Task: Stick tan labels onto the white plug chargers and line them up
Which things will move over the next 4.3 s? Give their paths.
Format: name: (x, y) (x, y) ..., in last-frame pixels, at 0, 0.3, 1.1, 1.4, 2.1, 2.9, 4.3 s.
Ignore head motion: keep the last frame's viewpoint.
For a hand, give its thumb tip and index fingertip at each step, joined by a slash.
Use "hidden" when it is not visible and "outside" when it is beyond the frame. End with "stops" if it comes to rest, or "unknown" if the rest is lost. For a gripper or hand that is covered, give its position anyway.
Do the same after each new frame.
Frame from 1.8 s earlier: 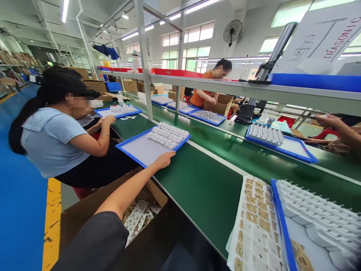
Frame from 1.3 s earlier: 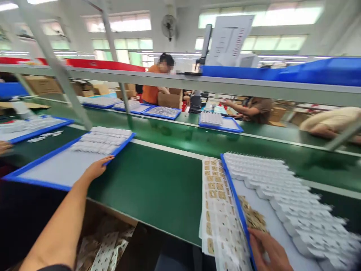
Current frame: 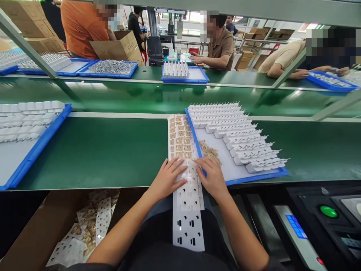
sheet of tan labels: (185, 179) (184, 183) (177, 173) (177, 175) (182, 174) (186, 171) (186, 171)
white plug charger: hidden hidden hidden hidden hidden (212, 148) (181, 179)
tan label: hidden hidden hidden hidden (211, 169) (214, 170) (187, 178)
left hand: (185, 180)/(187, 168) (190, 196)/(188, 172) (191, 195)/(188, 171) (188, 173)/(186, 150) (191, 155)/(193, 141) (209, 150)/(202, 138) (187, 187)/(188, 168)
right hand: (197, 166)/(193, 162) (189, 159)/(189, 154) (188, 157)/(189, 155) (188, 156)/(190, 155) (215, 174)/(214, 173) (220, 176)/(219, 174) (195, 173)/(193, 173)

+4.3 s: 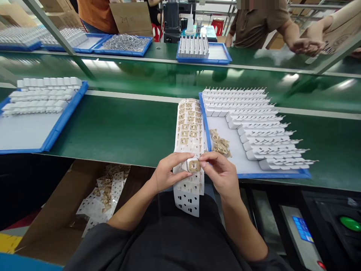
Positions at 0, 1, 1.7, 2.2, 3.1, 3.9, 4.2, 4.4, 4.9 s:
sheet of tan labels: (188, 151) (188, 151) (188, 151) (188, 151) (189, 158) (186, 148) stops
white plug charger: (187, 165) (186, 162) (184, 160) (124, 130) (126, 133) stops
white plug charger: hidden hidden hidden hidden hidden hidden (241, 122) (219, 132) (192, 161)
tan label: (193, 166) (188, 168) (185, 170) (225, 152) hidden hidden hidden hidden hidden
tan label: hidden hidden hidden hidden hidden (213, 159) (218, 158) (223, 159) (198, 172)
left hand: (192, 174)/(195, 155) (190, 171)/(192, 161) (184, 169)/(184, 154) (131, 130)/(126, 126) (185, 149)/(187, 135) (232, 131)/(233, 117) (236, 129)/(238, 122) (221, 136)/(215, 122) (190, 169)/(195, 150)
right hand: (202, 161)/(200, 161) (192, 162)/(193, 159) (195, 170)/(194, 171) (231, 149)/(231, 148) (187, 140)/(186, 139) (219, 159)/(216, 158) (224, 158)/(221, 156) (229, 158)/(228, 158) (203, 168)/(203, 169)

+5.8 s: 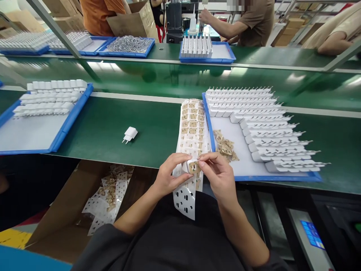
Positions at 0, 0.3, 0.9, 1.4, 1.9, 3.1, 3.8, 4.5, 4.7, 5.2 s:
sheet of tan labels: (189, 151) (189, 151) (189, 151) (189, 151) (189, 151) (187, 159) (187, 158) (185, 149) stops
white plug charger: (188, 166) (189, 166) (190, 167) (190, 164) (189, 166) (135, 134) stops
white plug charger: hidden hidden hidden hidden hidden hidden hidden hidden (244, 117) (187, 152)
tan label: hidden hidden hidden hidden hidden hidden hidden (220, 149) (223, 149) (197, 166)
left hand: (193, 174)/(192, 159) (192, 174)/(191, 159) (190, 175)/(189, 161) (193, 173)/(190, 166) (191, 175)/(188, 164) (178, 135)/(180, 127) (193, 138)/(193, 125) (240, 120)/(243, 112) (240, 123)/(243, 116) (186, 154)/(184, 143)
right hand: (201, 161)/(201, 162) (198, 164)/(199, 162) (198, 161)/(200, 158) (193, 165)/(194, 162) (195, 164)/(193, 160) (200, 134)/(197, 129) (198, 132)/(197, 133) (227, 148)/(223, 149) (229, 149)/(226, 148) (205, 161)/(203, 161)

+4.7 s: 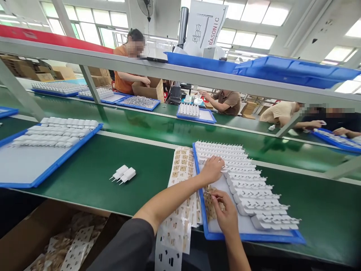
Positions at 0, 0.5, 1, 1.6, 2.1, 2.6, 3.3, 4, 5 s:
white plug charger: (223, 168) (176, 198) (177, 209) (174, 214) (173, 215) (173, 213) (172, 215) (143, 186) (129, 162)
tan label: (208, 197) (184, 215) (181, 219) (177, 214) (175, 214) (173, 216) (173, 218) (211, 195) hidden
left hand: (221, 173)/(223, 167) (175, 200)/(174, 188) (174, 217)/(178, 199) (178, 223)/(178, 205) (177, 223)/(178, 205) (176, 223)/(176, 206) (176, 222)/(175, 209) (147, 187)/(145, 179) (134, 165)/(121, 153)
right hand: (213, 197)/(211, 196) (192, 209)/(190, 209) (186, 211)/(186, 211) (184, 209)/(183, 209) (182, 210)/(181, 210) (179, 210)/(180, 206) (178, 212)/(177, 208) (213, 193)/(215, 191) unknown

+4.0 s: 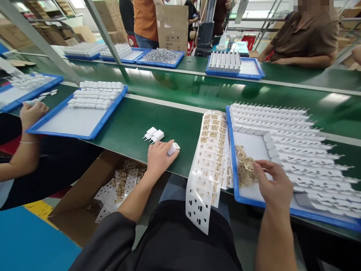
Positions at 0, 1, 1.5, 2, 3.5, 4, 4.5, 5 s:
sheet of tan labels: (206, 167) (206, 167) (206, 167) (206, 167) (211, 166) (210, 165) (214, 169) (213, 160)
white plug charger: (173, 148) (158, 125) (142, 98) (144, 103) stops
tan label: hidden hidden hidden hidden hidden hidden (224, 178) (265, 219)
left hand: (177, 150)/(174, 142) (162, 129)/(149, 116) (149, 99)/(136, 93) (155, 105)/(145, 94) (209, 196)/(214, 172) (206, 192)/(220, 152) (217, 180)/(221, 147) (300, 200)/(301, 181)

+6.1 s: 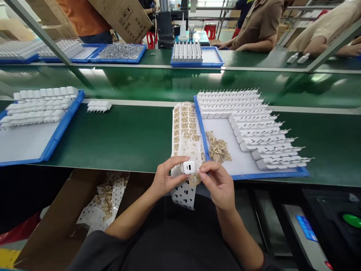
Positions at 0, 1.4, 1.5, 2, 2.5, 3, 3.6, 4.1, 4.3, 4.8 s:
sheet of tan labels: (185, 149) (185, 149) (185, 149) (185, 149) (185, 149) (185, 155) (186, 158) stops
white plug charger: (188, 167) (185, 170) (184, 169) (185, 168) (148, 144) (143, 143) stops
tan label: (194, 180) (186, 170) (185, 172) (186, 171) (219, 152) hidden hidden hidden hidden hidden
left hand: (188, 174)/(188, 159) (186, 175)/(185, 164) (187, 174)/(185, 165) (186, 174)/(185, 165) (154, 144)/(151, 136) (180, 141)/(179, 131) (194, 132)/(192, 133) (195, 130)/(194, 135) (195, 130)/(192, 135) (195, 129)/(191, 134)
right hand: (200, 172)/(199, 173) (194, 164)/(194, 158) (192, 165)/(191, 160) (191, 166)/(188, 162) (222, 151)/(224, 147) (200, 140)/(199, 135) (195, 135)/(195, 130) (196, 132)/(195, 132) stops

